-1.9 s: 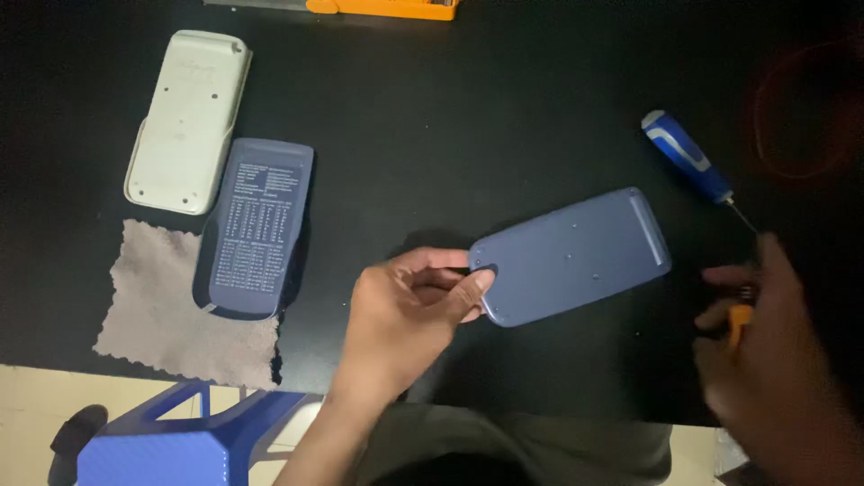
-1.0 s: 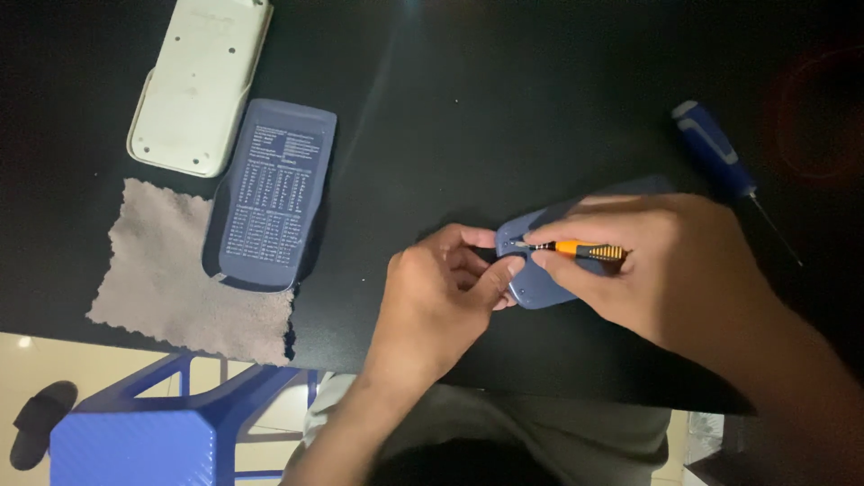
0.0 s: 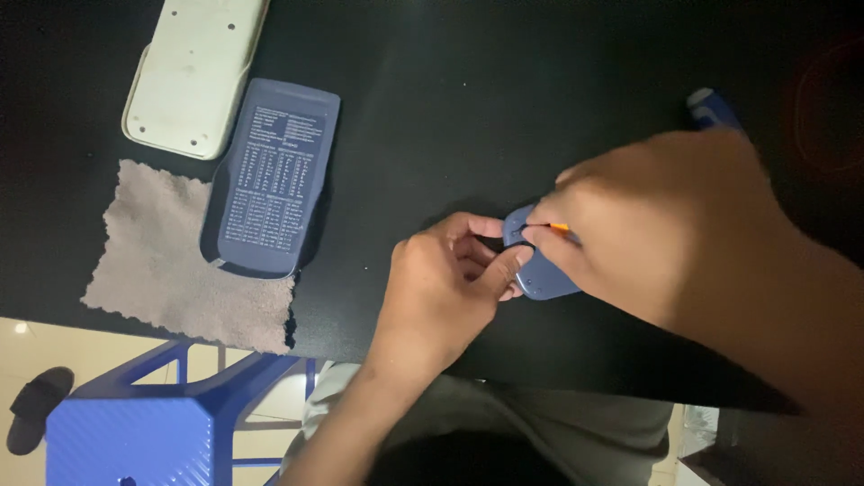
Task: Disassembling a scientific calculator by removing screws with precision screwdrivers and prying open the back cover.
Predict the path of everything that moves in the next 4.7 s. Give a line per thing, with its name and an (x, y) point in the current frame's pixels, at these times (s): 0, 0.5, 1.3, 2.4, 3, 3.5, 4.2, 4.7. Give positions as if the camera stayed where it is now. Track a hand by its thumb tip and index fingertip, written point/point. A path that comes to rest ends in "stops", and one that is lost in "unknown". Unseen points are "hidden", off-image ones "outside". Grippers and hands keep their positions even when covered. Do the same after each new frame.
dark blue calculator: (556, 254) (557, 272) (585, 244) (579, 248) (582, 249) (591, 239) (577, 251) (574, 251)
orange and black precision screwdriver: (559, 231) (559, 223) (560, 211) (545, 195) (544, 216) (556, 204) (538, 212) (538, 218)
right hand: (550, 222)/(591, 266) (601, 209)/(584, 231) (642, 199)/(592, 214) (546, 220)/(514, 194) (569, 195)/(540, 175) (587, 191)/(555, 190) (560, 184)/(502, 216) (552, 188)/(510, 216)

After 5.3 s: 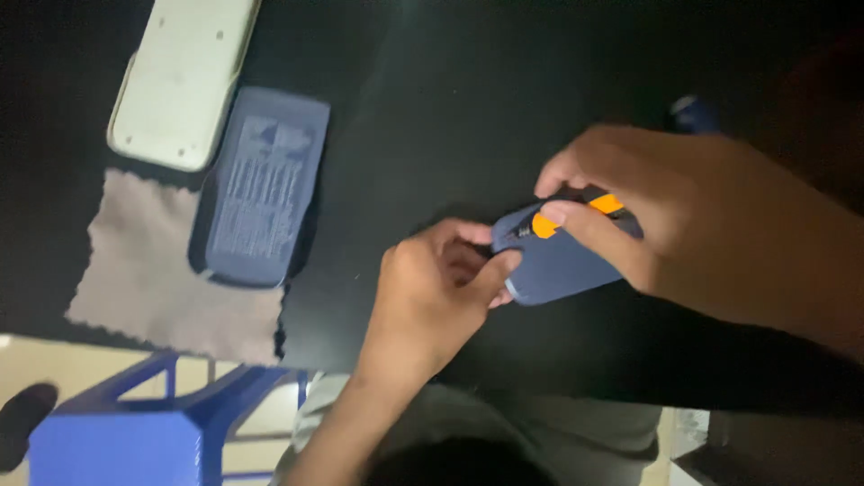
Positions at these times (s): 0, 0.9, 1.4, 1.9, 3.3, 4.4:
dark blue calculator: (574, 254) (573, 235) (567, 237) (566, 241) (575, 231) (610, 222)
orange and black precision screwdriver: (574, 215) (399, 55) stops
blue and gray screwdriver: (694, 117) (785, 76) (730, 117) (684, 126) (611, 111) (828, 270)
metal screwdriver shaft: hidden (781, 234) (557, 204) (535, 207) (511, 207) (633, 278)
left hand: (517, 258)/(498, 248) (506, 251)/(485, 240) (508, 248)/(494, 238) (509, 247)/(491, 242) (505, 247)/(491, 239) (650, 285)/(632, 240)
right hand: (562, 216)/(557, 200) (764, 123)/(773, 101) (679, 152)/(707, 102) (647, 154)/(676, 110) (559, 182)/(633, 43) (746, 282)/(854, 243)

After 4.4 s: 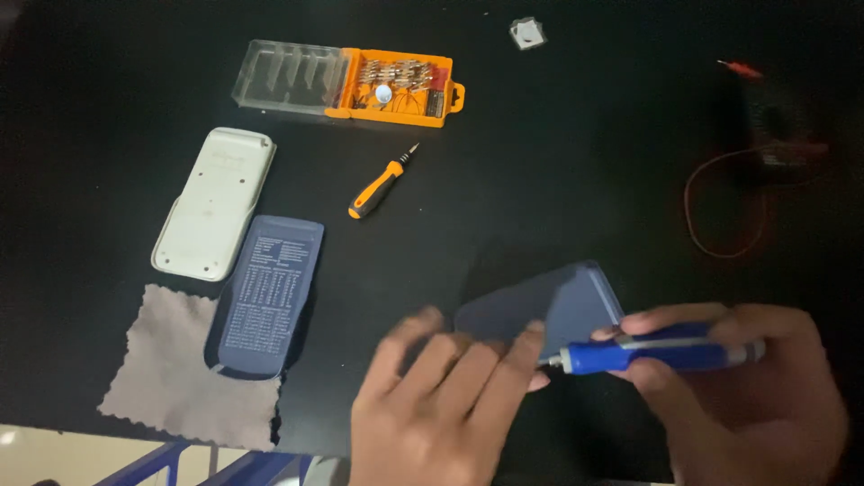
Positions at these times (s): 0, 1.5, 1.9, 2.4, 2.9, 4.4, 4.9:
blue and gray screwdriver: (656, 354) (756, 435) (606, 429) (535, 454) (540, 454) (524, 483) (616, 443)
metal screwdriver shaft: (548, 360) (444, 376) (464, 393) (431, 367) (431, 372) (435, 415) (442, 422)
left hand: (550, 367)/(541, 331) (388, 409)/(416, 390) (427, 400)/(443, 406) (425, 357)/(401, 311) (436, 372)/(411, 332) (459, 411)/(452, 417) (452, 412)/(451, 416)
right hand: (637, 359)/(702, 328) (679, 416)/(653, 375) (580, 444)/(542, 382) (508, 470)/(498, 393) (507, 461)/(500, 392) outside/(485, 437) (571, 430)/(542, 403)

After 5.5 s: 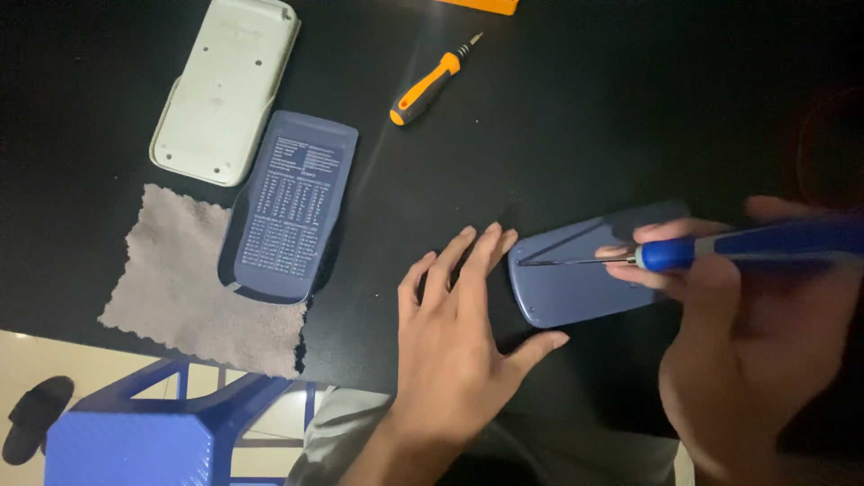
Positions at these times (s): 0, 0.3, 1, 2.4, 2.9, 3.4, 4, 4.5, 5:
dark blue calculator: (602, 266) (598, 265) (586, 272) (599, 216) (595, 216) (587, 224) (576, 237) (585, 229) (606, 221)
blue and gray screwdriver: (743, 246) (734, 238) (693, 234) (657, 260) (653, 246) (605, 256) (610, 251) (600, 244) (685, 245)
metal screwdriver shaft: (575, 262) (570, 256) (545, 258) (551, 273) (556, 268) (556, 267) (547, 266) (557, 264) (595, 253)
left hand: (562, 331)/(499, 233) (556, 327)/(506, 237) (556, 326)/(500, 236) (572, 338)/(547, 211) (568, 317)/(549, 212) (568, 316)/(552, 210) (570, 317)/(551, 209) (561, 307)/(551, 215) (556, 256)/(582, 264)
right hand: (700, 254)/(750, 213) (692, 248)/(739, 197) (608, 254)/(640, 205) (597, 284)/(628, 203) (622, 263)/(635, 227) (597, 235)/(629, 206) (634, 212)/(603, 247) (590, 235)/(664, 233) (650, 274)/(661, 206)

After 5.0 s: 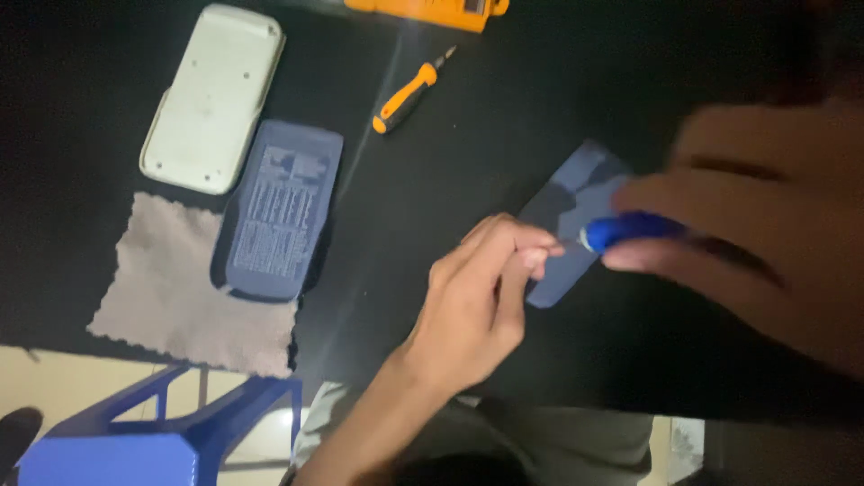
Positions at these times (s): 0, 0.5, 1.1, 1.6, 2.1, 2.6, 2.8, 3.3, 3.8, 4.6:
dark blue calculator: (570, 219) (570, 219) (570, 219) (570, 219) (566, 217) (566, 216) (565, 215) (544, 220) (531, 241) (535, 238)
blue and gray screwdriver: (640, 232) (673, 337) (661, 336) (656, 329) (679, 280) (662, 276) (660, 274) (559, 271) (572, 240) (557, 252)
metal screwdriver shaft: (564, 243) (600, 323) (578, 312) (578, 309) (553, 265) (544, 263) (544, 261) (512, 260) stops
left hand: (529, 246)/(553, 254) (510, 322)/(562, 323) (538, 295)/(532, 318) (550, 289)/(533, 314) (557, 309)/(497, 216) (549, 299)/(499, 223) stops
right hand: (612, 259)/(618, 200) (648, 376)/(631, 296) (641, 361)/(614, 295) (629, 350)/(606, 284) (623, 303)/(615, 252) (610, 302)/(599, 249) (609, 294)/(599, 247) (521, 280)/(537, 260) (517, 269)/(561, 228) (580, 246)/(576, 252)

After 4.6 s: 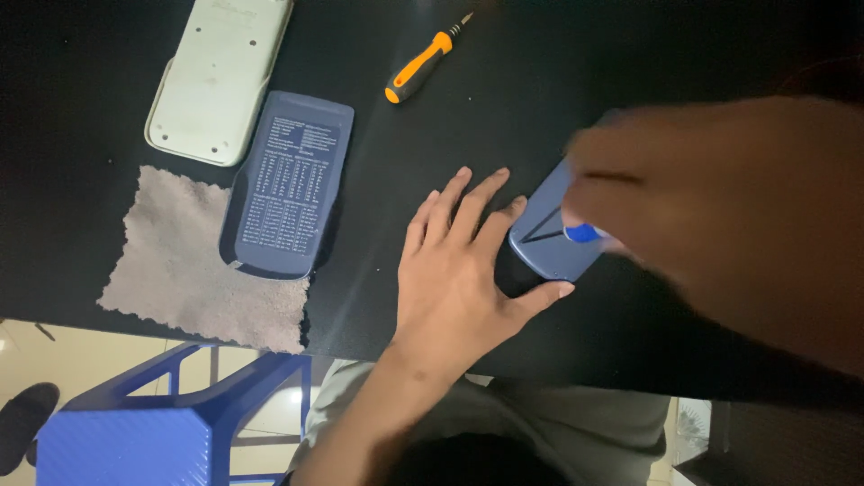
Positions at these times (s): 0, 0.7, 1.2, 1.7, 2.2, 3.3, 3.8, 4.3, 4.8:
dark blue calculator: (559, 219) (564, 207) (565, 206) (564, 227) (571, 225) (608, 191) (612, 198) (618, 194) (596, 202)
blue and gray screwdriver: (586, 232) hidden hidden hidden (591, 209) (775, 182) (695, 282) (655, 251) (627, 254)
metal screwdriver shaft: (543, 238) (539, 236) (543, 234) (542, 232) (542, 230) (641, 203) (697, 352) (666, 350) hidden
left hand: (570, 283)/(520, 206) (567, 284)/(520, 204) (568, 284)/(523, 203) (570, 281)/(519, 203) (570, 285)/(523, 202) (538, 250)/(530, 231) (512, 234)/(524, 242) (523, 228)/(525, 223) (523, 222)/(507, 222)
right hand: (611, 226)/(607, 232) (566, 236)/(635, 217) (559, 224)/(605, 205) unknown

